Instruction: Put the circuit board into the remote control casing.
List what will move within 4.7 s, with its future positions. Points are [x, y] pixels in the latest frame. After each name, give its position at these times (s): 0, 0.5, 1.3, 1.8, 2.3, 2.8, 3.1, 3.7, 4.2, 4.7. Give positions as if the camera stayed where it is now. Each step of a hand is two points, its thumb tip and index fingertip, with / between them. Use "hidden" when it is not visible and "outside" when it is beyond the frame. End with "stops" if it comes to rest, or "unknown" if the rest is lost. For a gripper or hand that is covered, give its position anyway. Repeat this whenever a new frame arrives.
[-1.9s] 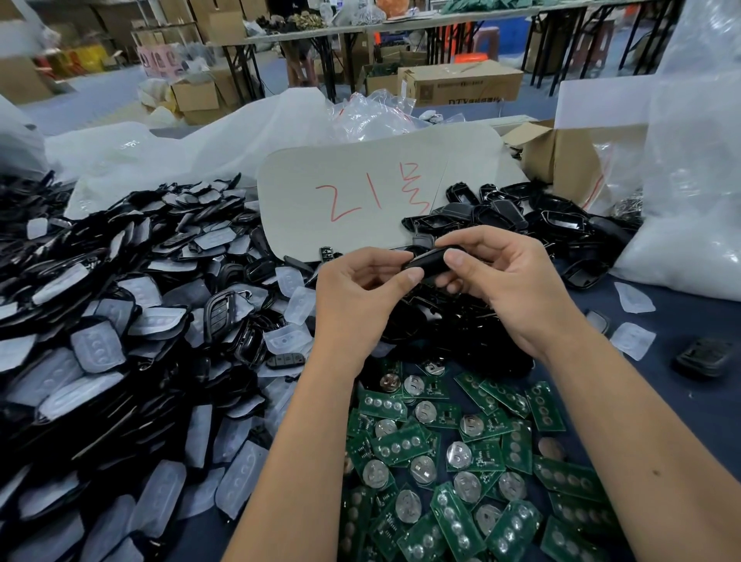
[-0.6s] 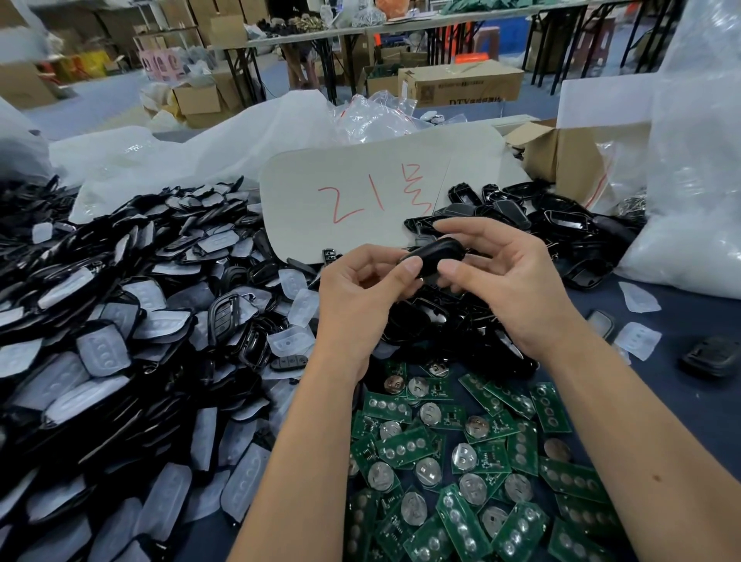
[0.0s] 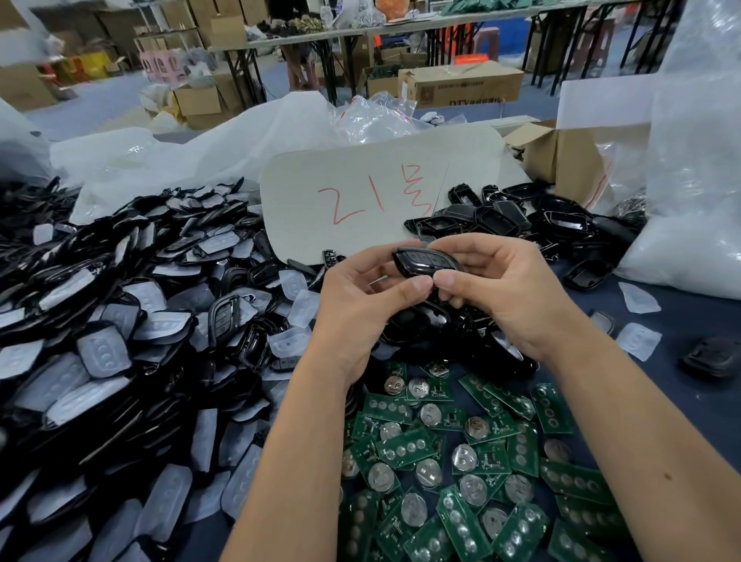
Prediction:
left hand: [428, 286]/[419, 248] [428, 286]/[419, 253] [400, 263]/[412, 268] [404, 267]/[410, 258] [413, 269]/[412, 251] [414, 275]/[411, 254] [415, 275]/[411, 258] [420, 280]/[414, 263] [418, 280]/[416, 266] [415, 284]/[413, 272]
right hand: [440, 277]/[431, 248] [439, 283]/[432, 252] [426, 296]/[425, 258] [436, 260]/[429, 251] [440, 273]/[435, 250] [438, 276]/[435, 253] [440, 275]/[435, 253] [436, 276]/[434, 250] [426, 281]/[431, 258] [428, 274]/[426, 259]

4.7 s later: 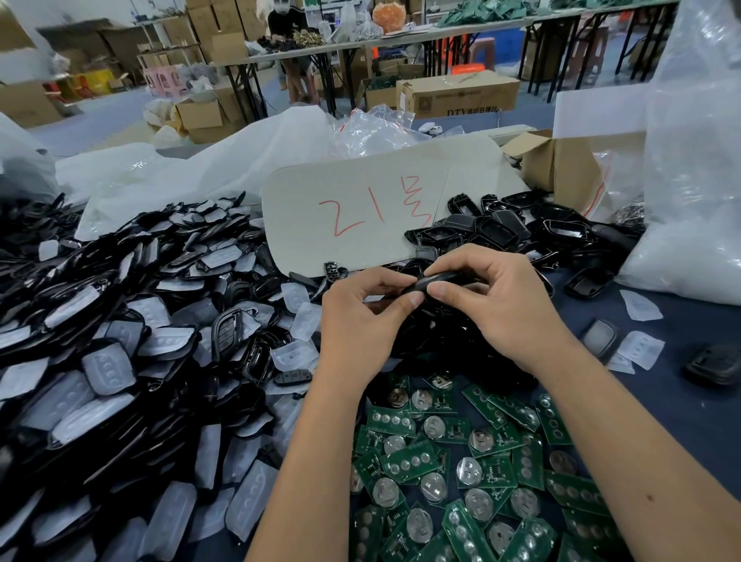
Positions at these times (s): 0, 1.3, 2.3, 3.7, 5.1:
black assembled remote control: [435, 282] [409, 270] [413, 272] [415, 272] [415, 278]
left hand: [417, 296]/[415, 284] [421, 292]/[408, 276] [434, 294]/[419, 278] [436, 294]/[419, 280] [389, 276]/[383, 283]
right hand: [429, 286]/[428, 271] [442, 257]/[419, 269] [433, 257]/[450, 300] [433, 256]/[443, 294] [411, 292]/[414, 267]

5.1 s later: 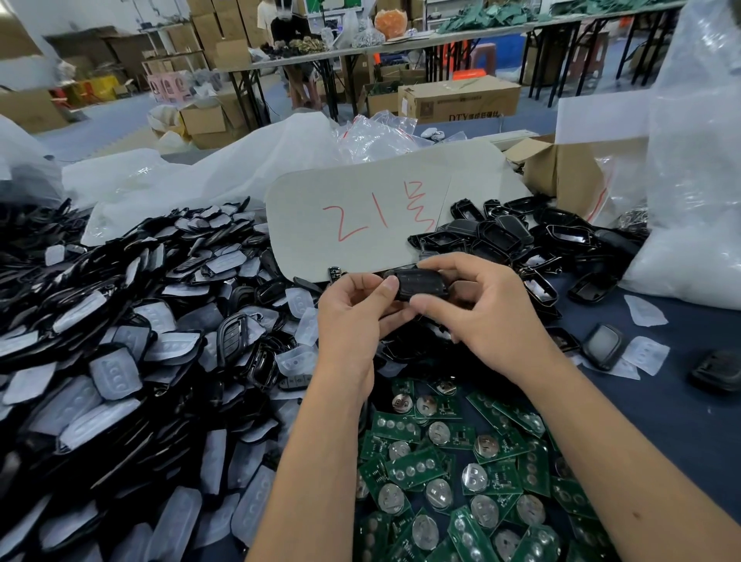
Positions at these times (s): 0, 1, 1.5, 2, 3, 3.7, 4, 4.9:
black assembled remote control: [419, 284] [665, 314] [684, 345] stops
black remote casing shell: hidden hidden hidden [548, 293] [381, 301] [391, 305] [391, 305] [392, 289]
green circuit board: hidden hidden hidden hidden [418, 275] [399, 293] [400, 295] [395, 301]
left hand: [393, 281]/[387, 289] [637, 333]/[640, 318] [632, 346]/[609, 327] [532, 301]/[553, 278] [369, 305]/[365, 290] [378, 287]/[382, 298] [376, 286]/[380, 297] [386, 296]/[375, 295]
right hand: [416, 298]/[418, 273] [666, 331]/[649, 298] [680, 311]/[676, 289] [580, 390]/[601, 392] [422, 264]/[437, 262] [407, 280]/[418, 281] [401, 283]/[420, 285] [397, 286]/[422, 284]

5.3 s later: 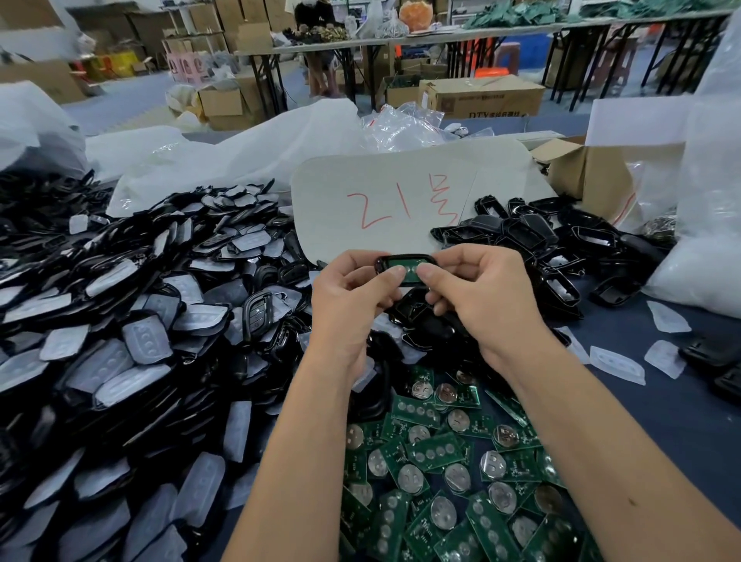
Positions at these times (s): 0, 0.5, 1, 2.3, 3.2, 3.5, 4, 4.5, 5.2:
black remote casing shell: [405, 265] [309, 253] [182, 248] [66, 245] [431, 307] [446, 308] [450, 281] [451, 279] [442, 280]
green circuit board: [406, 271] [316, 261] [193, 254] [82, 247] [437, 307] hidden hidden hidden hidden
black remote cover with button pad: hidden hidden hidden [206, 340] [482, 286] [464, 302] [456, 272] [457, 272] [446, 274]
left hand: [402, 274]/[389, 264] [311, 244]/[322, 238] [178, 233]/[194, 225] [55, 226]/[72, 216] [450, 304]/[444, 282] [448, 285]/[456, 282] [440, 281]/[438, 280] [441, 281]/[443, 282] [433, 283]/[439, 279]
right hand: [419, 270]/[426, 268] [366, 296]/[371, 294] [252, 342]/[262, 297] [197, 354]/[195, 361] [498, 268]/[491, 263] [469, 289]/[468, 279] [470, 269]/[471, 247] [476, 270]/[473, 251] [464, 281]/[455, 263]

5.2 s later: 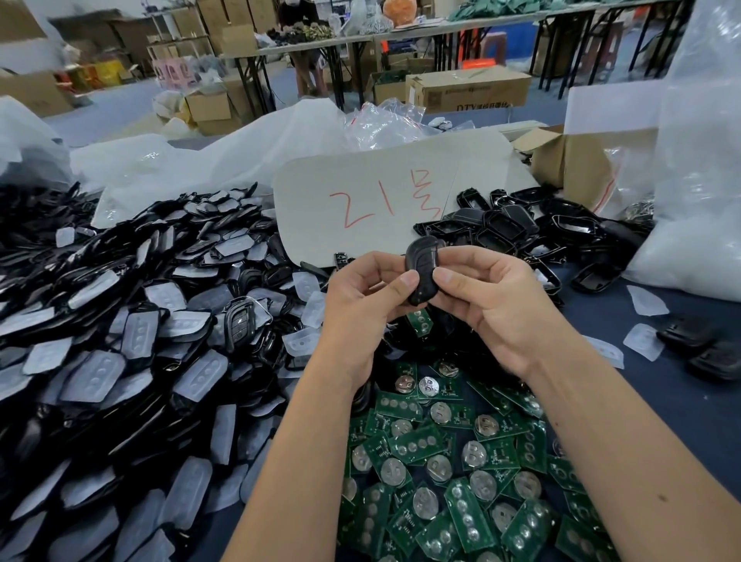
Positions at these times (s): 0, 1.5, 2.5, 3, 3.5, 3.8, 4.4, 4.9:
black remote casing shell: [419, 275] [419, 273] [396, 275] [398, 275] [401, 274] [406, 272] [433, 283] [437, 288]
black remote cover with button pad: [423, 269] [435, 259] [443, 270] [438, 275] [437, 278] [438, 279] [441, 275] [443, 283]
left hand: [411, 278]/[417, 274] [436, 282]/[429, 263] [391, 272]/[401, 282] [394, 271]/[395, 283] [398, 271]/[396, 280] [403, 274]/[404, 275] [434, 292]/[434, 283] [436, 302]/[443, 290]
right hand: [439, 275]/[431, 257] [427, 257]/[434, 245] [459, 257]/[436, 252] [452, 263]/[430, 260] [451, 264]/[432, 267] [449, 263]/[433, 265] [438, 264]/[439, 263] [455, 258]/[445, 251]

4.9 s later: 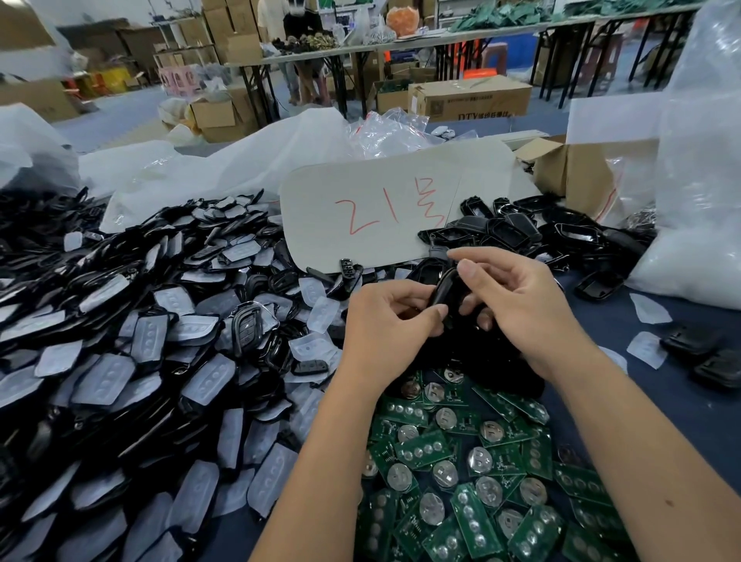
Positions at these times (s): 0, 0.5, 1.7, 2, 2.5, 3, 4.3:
black remote casing shell: [442, 294] [439, 294] [438, 301] [440, 296] [445, 298] [440, 282] [440, 278]
black remote cover with button pad: [448, 290] [444, 288] [441, 296] [443, 291] [448, 295] [440, 277] [440, 274]
left hand: [441, 308]/[448, 297] [439, 302]/[438, 292] [422, 313]/[424, 282] [433, 310]/[420, 290] [443, 310]/[435, 291] [439, 294]/[428, 276] [438, 288]/[428, 277]
right hand: [460, 265]/[450, 258] [459, 281]/[450, 274] [427, 316]/[432, 295] [426, 305]/[430, 291] [427, 311]/[428, 299] [464, 273]/[453, 264] [448, 288]/[441, 262]

